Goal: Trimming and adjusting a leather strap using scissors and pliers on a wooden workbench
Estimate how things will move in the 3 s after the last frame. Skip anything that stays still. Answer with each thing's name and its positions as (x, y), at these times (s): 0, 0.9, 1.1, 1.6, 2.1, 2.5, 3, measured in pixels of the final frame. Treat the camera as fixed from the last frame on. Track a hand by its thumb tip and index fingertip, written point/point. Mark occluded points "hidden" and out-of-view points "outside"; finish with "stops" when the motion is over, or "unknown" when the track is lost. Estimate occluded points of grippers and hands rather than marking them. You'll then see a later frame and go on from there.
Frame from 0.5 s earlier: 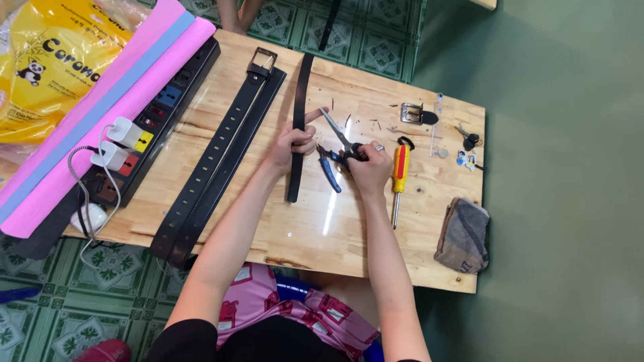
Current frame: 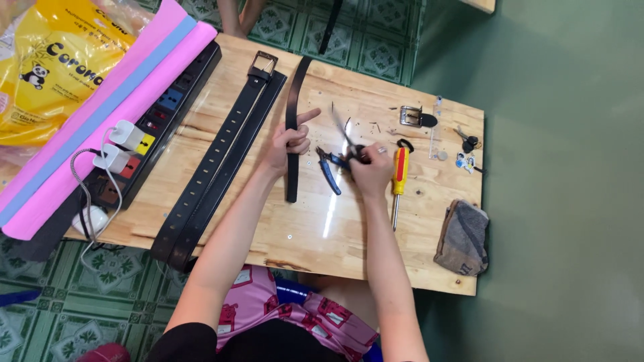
narrow black leather strap: (292, 125) (305, 127) (302, 126) (299, 125) (292, 126) stops
black-handled scissors: (349, 143) (360, 140) (337, 156) (340, 153) (354, 141) (346, 145) (348, 144)
left hand: (304, 136)/(318, 109) (323, 144)/(310, 154) (315, 139)/(305, 148) (312, 137)/(323, 124) (311, 140)/(322, 116) (308, 144)/(326, 114) (287, 126)/(324, 109)
right hand: (351, 156)/(358, 158) (360, 157)/(364, 155) (346, 170)/(349, 168) (345, 166)/(351, 166) (355, 158)/(361, 159) stops

